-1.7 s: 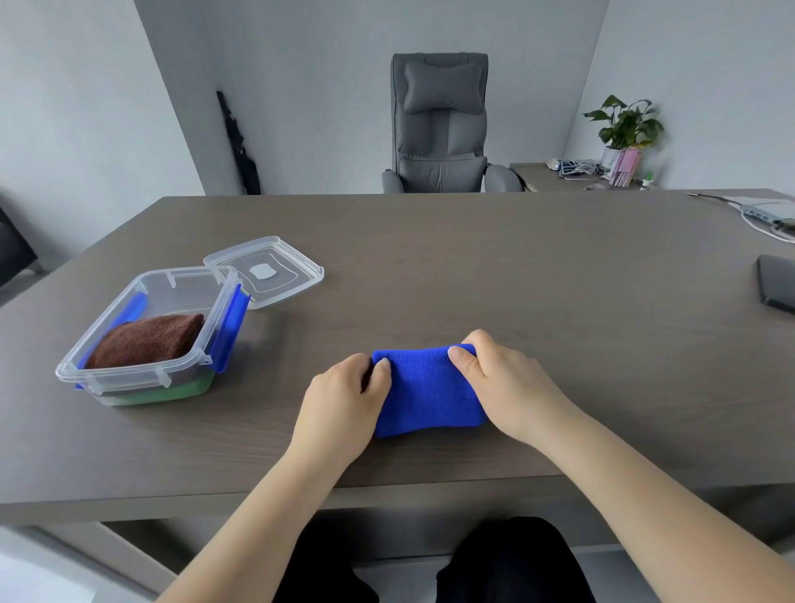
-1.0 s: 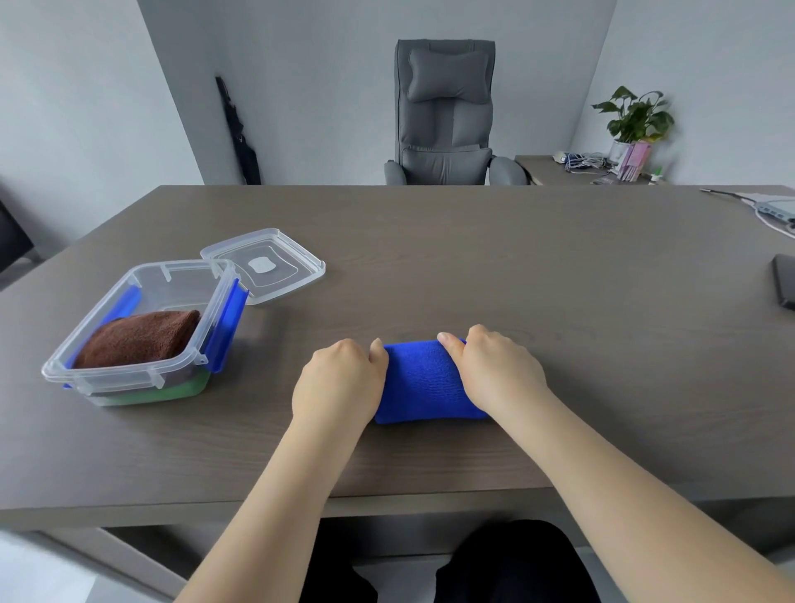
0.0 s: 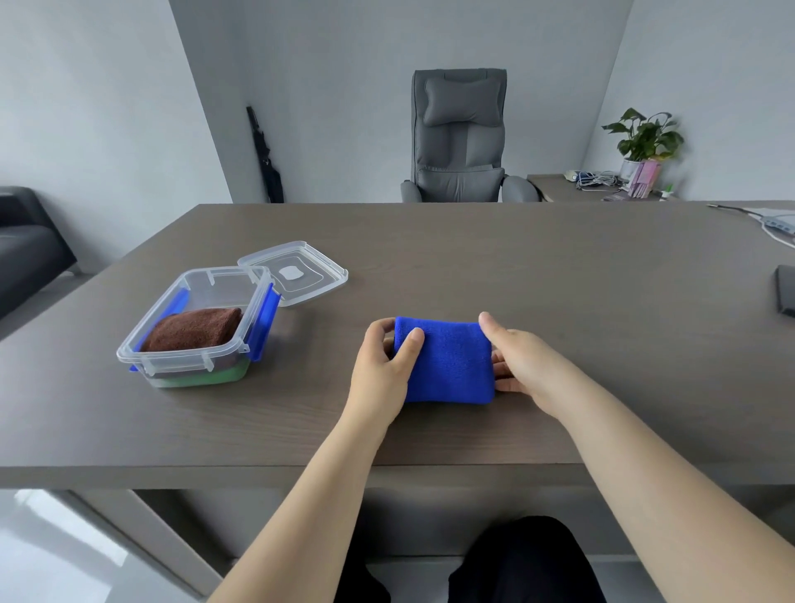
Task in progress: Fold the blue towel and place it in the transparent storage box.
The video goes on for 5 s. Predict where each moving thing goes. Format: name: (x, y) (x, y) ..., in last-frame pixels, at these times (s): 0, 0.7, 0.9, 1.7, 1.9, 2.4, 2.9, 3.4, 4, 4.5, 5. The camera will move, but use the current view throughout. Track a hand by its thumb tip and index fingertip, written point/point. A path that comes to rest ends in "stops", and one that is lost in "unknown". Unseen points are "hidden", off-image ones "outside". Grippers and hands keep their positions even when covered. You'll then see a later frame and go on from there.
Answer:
blue towel: (445, 362) (374, 340) (301, 327) (228, 282) (228, 292) (227, 297) (231, 298) (232, 303) (291, 329) (389, 316) (410, 316)
transparent storage box with blue latches: (204, 328) (204, 328) (204, 328) (204, 328) (204, 328) (204, 328) (204, 328) (211, 332) (309, 353) (425, 334) (449, 326)
left hand: (418, 327)/(410, 324) (329, 316)/(324, 311) (248, 300)/(241, 290) (183, 247)/(191, 248) (190, 257)/(198, 260) (200, 268)/(201, 260) (201, 300)/(210, 279) (199, 304)/(198, 295) (274, 359)/(261, 344) (414, 345)/(373, 351) (424, 297)/(402, 284)
right hand: (478, 313)/(469, 349) (378, 316)/(387, 313) (307, 299)/(311, 280) (232, 250)/(234, 252) (232, 261)/(239, 261) (236, 268)/(231, 258) (231, 296)/(242, 286) (250, 305)/(247, 291) (316, 314)/(282, 289) (430, 294)/(419, 267) (467, 290)/(479, 264)

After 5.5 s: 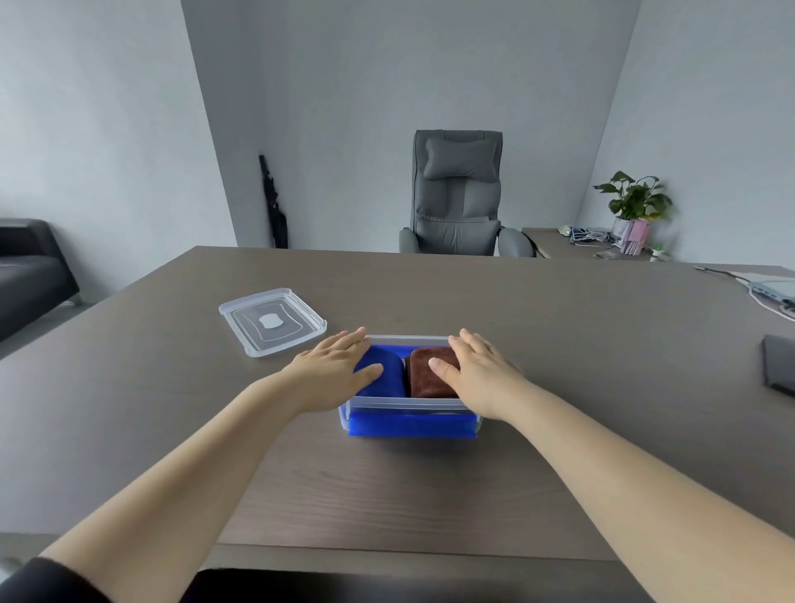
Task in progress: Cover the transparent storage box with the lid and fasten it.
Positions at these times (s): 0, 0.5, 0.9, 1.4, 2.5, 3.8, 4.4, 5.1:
transparent plastic lid: (272, 321) (272, 321) (258, 318) (266, 322) (216, 338) (403, 351) (413, 358) (394, 347)
left hand: (378, 365)/(371, 337) (243, 323)/(251, 317) (212, 315)/(208, 305) (231, 313)/(233, 295) (127, 333)/(153, 324) (329, 333)/(318, 364) (346, 339)/(328, 365) (334, 323)/(327, 330)
right hand: (433, 358)/(453, 333) (296, 322)/(320, 300) (268, 349)/(279, 328) (278, 349)/(272, 345) (286, 346)/(266, 341) (463, 339)/(486, 362) (470, 346)/(492, 382) (440, 340)/(446, 342)

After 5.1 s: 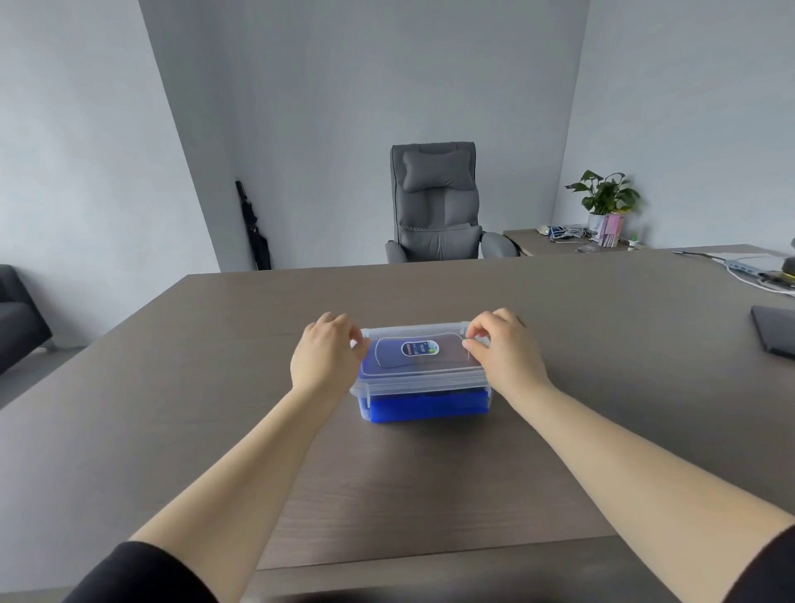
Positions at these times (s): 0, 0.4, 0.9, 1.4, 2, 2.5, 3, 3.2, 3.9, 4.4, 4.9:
transparent storage box with blue latches: (425, 382) (425, 382) (425, 382) (425, 382) (425, 382) (401, 361) stops
transparent plastic lid: (421, 349) (411, 344) (397, 334) (397, 335) (396, 335) (400, 335) stops
left hand: (359, 332)/(352, 340) (376, 381)/(379, 362) (367, 400)/(368, 346) (368, 383)/(369, 347) (360, 365)/(367, 349) (453, 393)/(444, 352) (398, 361)/(385, 364) (382, 357)/(382, 357) (404, 403)/(413, 369) (373, 403)/(375, 342) (361, 389)/(370, 343)
right hand: (466, 338)/(472, 339) (471, 318)/(462, 349) (437, 403)/(443, 328) (448, 379)/(441, 335) (449, 358)/(441, 336) (470, 331)/(457, 323) (437, 367)/(420, 342) (471, 365)/(438, 327) (474, 366)/(445, 316) (467, 383)/(439, 344) (450, 388)/(442, 339)

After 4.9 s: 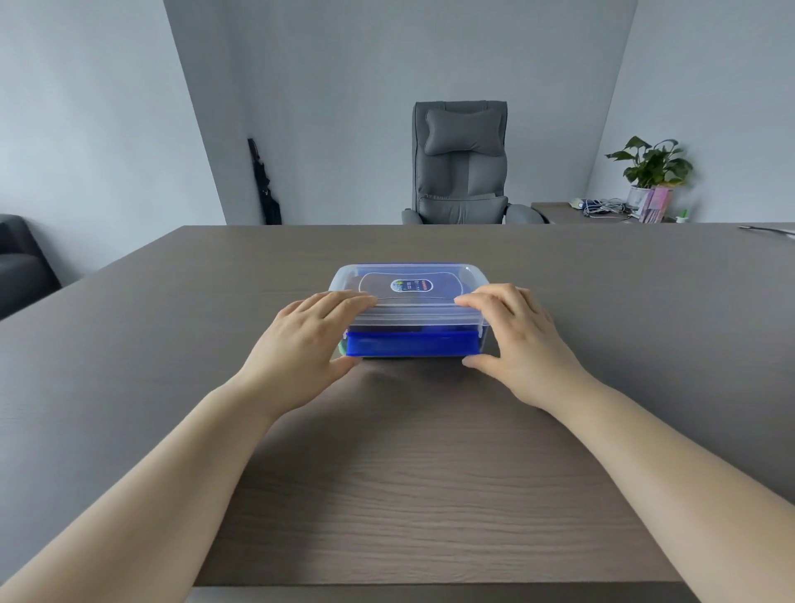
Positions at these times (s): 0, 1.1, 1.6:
left hand: (357, 356)/(370, 300) (357, 301)/(352, 277) (346, 301)/(336, 279)
right hand: (467, 362)/(461, 301) (474, 307)/(474, 281) (483, 305)/(489, 280)

